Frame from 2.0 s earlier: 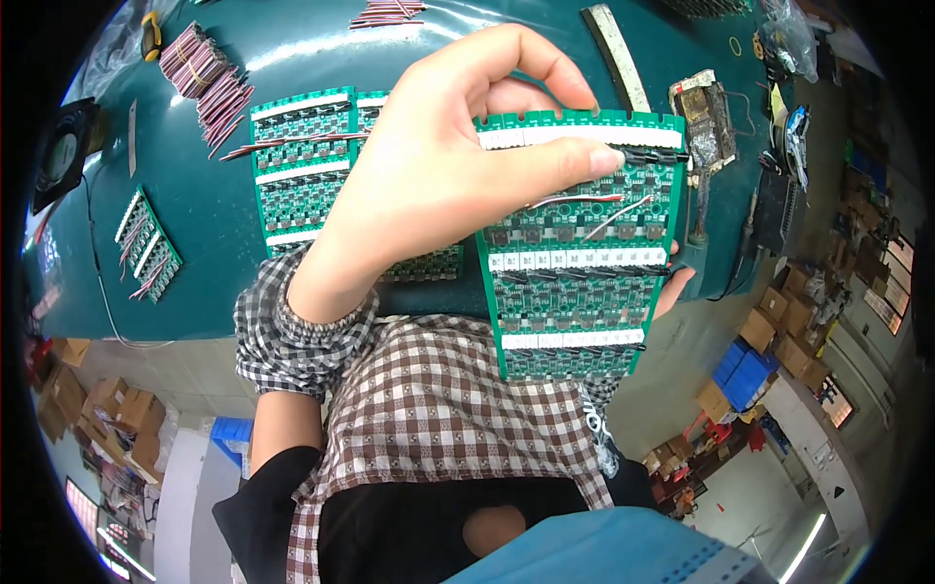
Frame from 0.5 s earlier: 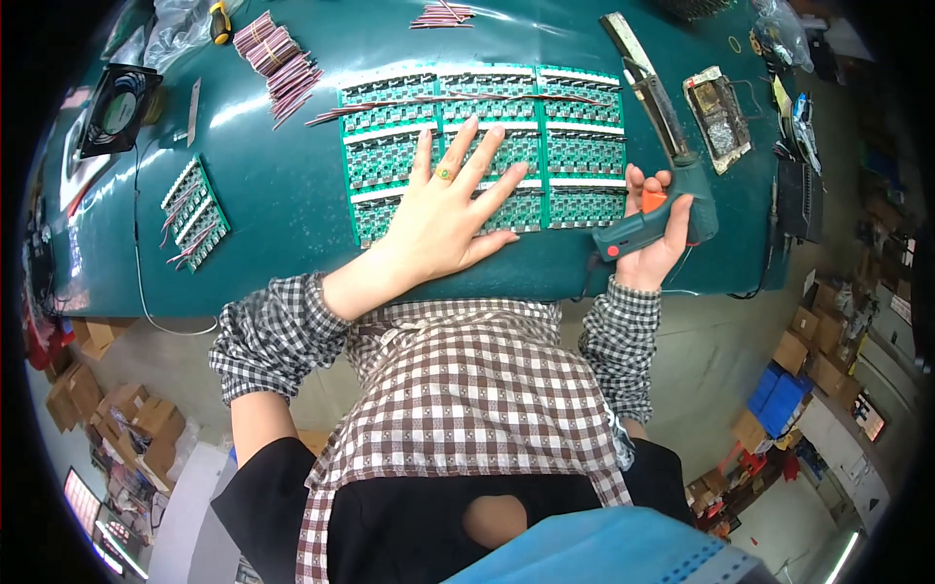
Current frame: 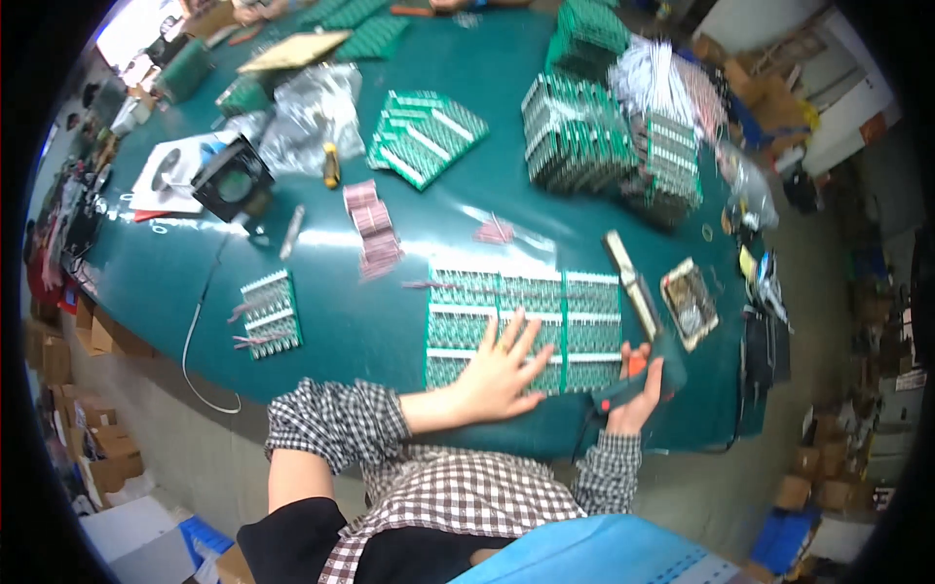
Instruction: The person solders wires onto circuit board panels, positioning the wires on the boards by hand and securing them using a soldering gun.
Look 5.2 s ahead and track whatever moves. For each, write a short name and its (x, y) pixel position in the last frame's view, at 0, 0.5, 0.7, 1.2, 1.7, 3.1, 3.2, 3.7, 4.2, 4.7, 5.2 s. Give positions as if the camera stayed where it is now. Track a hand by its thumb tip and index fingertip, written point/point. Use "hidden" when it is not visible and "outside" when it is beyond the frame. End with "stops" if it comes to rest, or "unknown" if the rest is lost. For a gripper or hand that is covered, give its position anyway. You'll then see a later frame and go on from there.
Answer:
teal soldering gun: (665, 365) (764, 402) (736, 383) (661, 426) (639, 408) (624, 410) (623, 414) (628, 402) (626, 375) (620, 384) (605, 386)
short red and white wire: hidden hidden hidden hidden hidden hidden hidden hidden hidden (381, 273) (424, 338)
left hand: (540, 396)/(552, 347) (542, 391)/(549, 341) (538, 374)/(553, 343) (568, 337)/(576, 329) (540, 318)/(547, 322) (523, 309)/(530, 313) (524, 312)/(532, 317) (523, 318)/(534, 318) (384, 292)/(379, 284) (373, 277)/(365, 273) (414, 334)/(409, 329)
right hand: (660, 360)/(648, 344) (747, 393)/(744, 377) (723, 383)/(729, 376) (654, 433)/(633, 412) (628, 421)/(609, 399) (606, 421)/(592, 397) (606, 426)/(592, 401) (629, 415)/(599, 401) (634, 392)/(602, 382) (628, 399)/(595, 389) (617, 399)/(583, 395)

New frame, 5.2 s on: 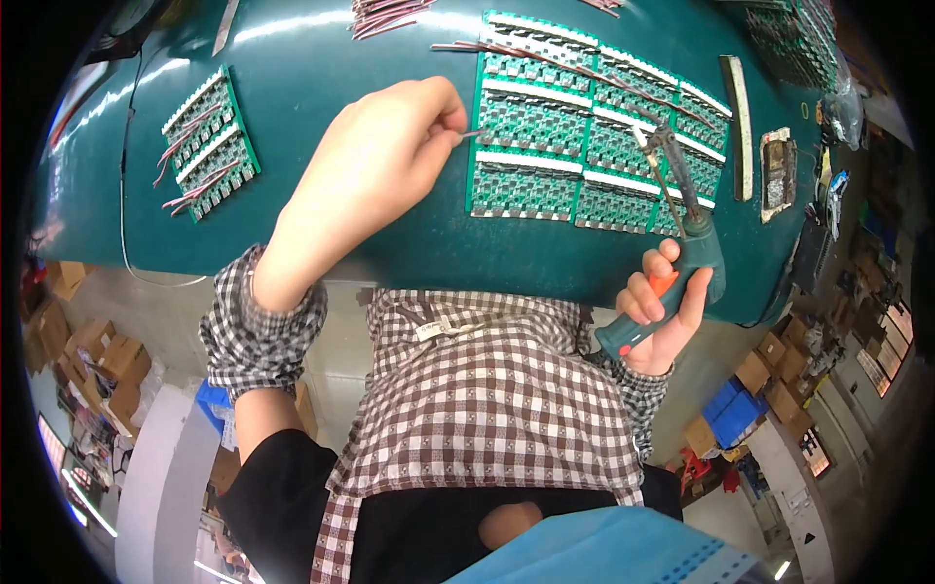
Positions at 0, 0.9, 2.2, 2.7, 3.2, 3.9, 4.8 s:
teal soldering gun: (701, 251) (682, 264) (683, 265) (677, 264) (672, 262) (671, 255) (766, 295)
short red and white wire: (465, 134) (458, 118) (469, 127) (463, 116) (463, 116) (464, 119) (401, 113)
left hand: (447, 129)/(439, 120) (469, 116)/(457, 111) (452, 127)/(457, 117) (467, 115)/(458, 107) (472, 118)/(462, 112) (474, 119)/(462, 110) (428, 119)/(420, 118)
right hand: (709, 272)/(672, 252) (667, 282)/(644, 244) (663, 283)/(642, 244) unknown

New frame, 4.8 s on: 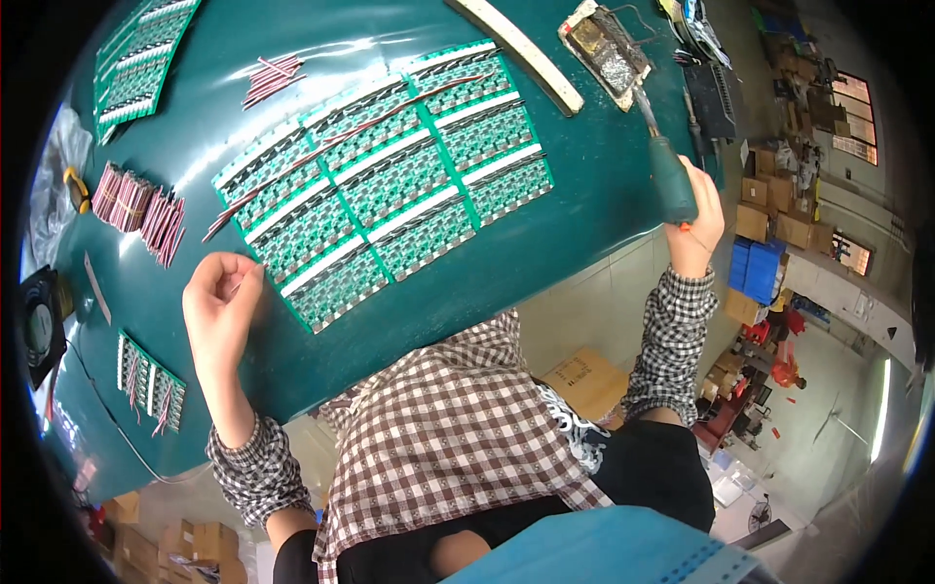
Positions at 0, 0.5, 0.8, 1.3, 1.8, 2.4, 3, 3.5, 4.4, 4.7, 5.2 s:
teal soldering gun: (671, 175) (677, 173) (682, 171) (689, 162) (694, 160) (778, 232) (694, 210) (634, 193) (693, 214) (608, 202) (510, 238)
short red and white wire: (234, 282) (222, 289) (223, 290) (218, 291) (223, 286) (226, 279) (240, 278) (257, 266) (250, 271) (256, 267) (261, 262)
left hand: (253, 270)/(248, 273) (239, 275)/(236, 280) (241, 275)/(238, 280) (238, 277)/(235, 281) (242, 273)/(240, 277) (243, 267)/(242, 270) (253, 263)/(250, 265) (269, 257)/(266, 259) stops
right hand: (671, 192)/(681, 157) (687, 190)/(685, 147) (680, 186)/(683, 147) (669, 165)/(675, 153) (662, 167)/(673, 157) (766, 233)/(744, 210) (699, 224)/(656, 205) (653, 201)/(597, 202) (691, 222)/(653, 206) (623, 220)/(570, 220) (490, 277)/(476, 236)

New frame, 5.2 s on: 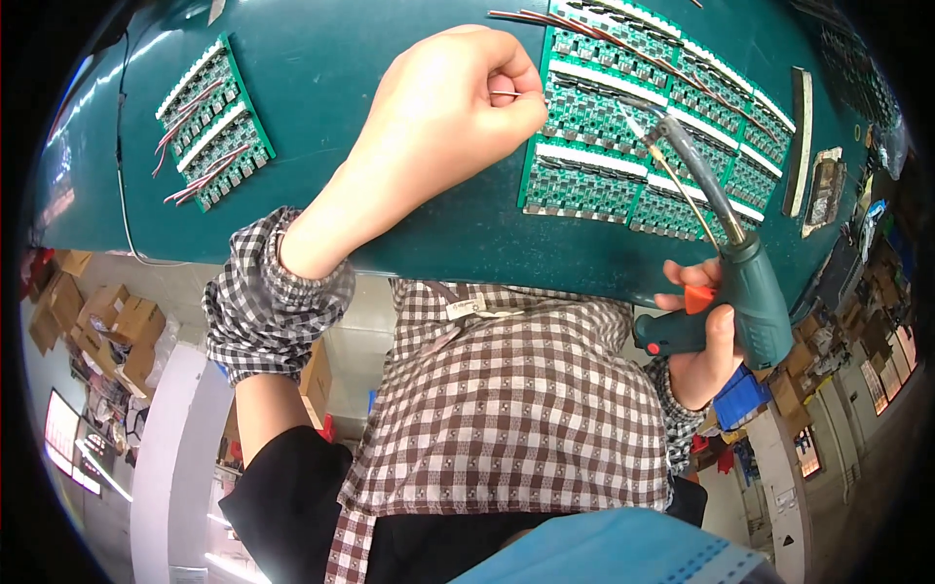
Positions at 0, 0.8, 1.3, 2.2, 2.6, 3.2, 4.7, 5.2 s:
teal soldering gun: (752, 292) (724, 291) (717, 289) (712, 282) (711, 283) (716, 287) (711, 285) (707, 283)
right hand: (731, 310)/(712, 258) (680, 307)/(686, 255) (673, 299)/(677, 252) (665, 297)/(670, 250) (665, 296)/(671, 250) (668, 297)/(673, 254) (661, 300)/(668, 259) (656, 297)/(665, 257)

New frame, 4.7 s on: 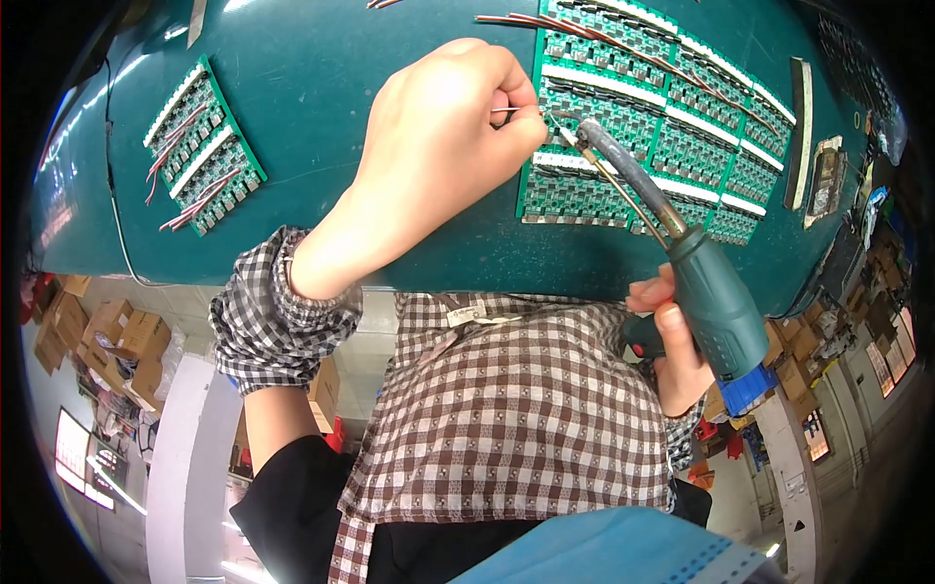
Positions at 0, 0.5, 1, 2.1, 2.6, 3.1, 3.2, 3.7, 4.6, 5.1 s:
teal soldering gun: (710, 289) (706, 287) (706, 288) (709, 292) (706, 292) (706, 292) (706, 297) (727, 291) (745, 290) (742, 303)
short red and white wire: hidden hidden hidden hidden hidden hidden hidden hidden (438, 20) (535, 98)
left hand: (520, 110)/(510, 104) (513, 110)/(510, 100) (515, 112)/(512, 102) (516, 113)/(510, 103) (519, 115)/(507, 110) (516, 114)/(510, 106) (515, 115)/(509, 106) (526, 123)/(509, 109) (421, 23)/(406, 18) (533, 102)/(523, 92)
right hand: (660, 306)/(667, 263) (654, 304)/(664, 261) (654, 306)/(664, 262) (653, 308)/(665, 265) (650, 310)/(661, 264) (650, 309)/(663, 264) (652, 311)/(664, 266) (681, 307)/(684, 262) (715, 300)/(706, 258) (707, 315)/(701, 270)

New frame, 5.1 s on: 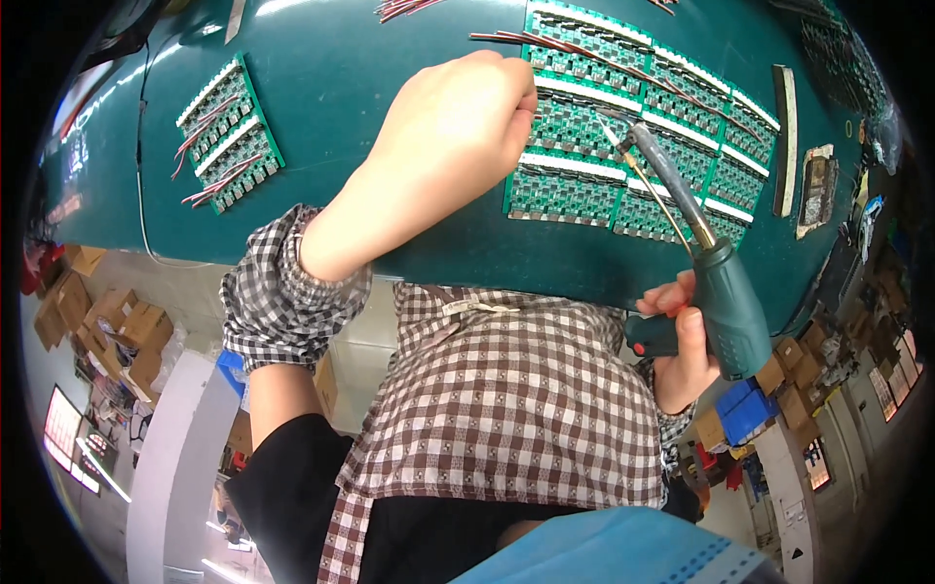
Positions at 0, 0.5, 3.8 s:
teal soldering gun: (726, 298) (713, 297) (694, 288)
right hand: (691, 309)/(686, 269) (673, 307)/(676, 267) (639, 303)/(653, 268)

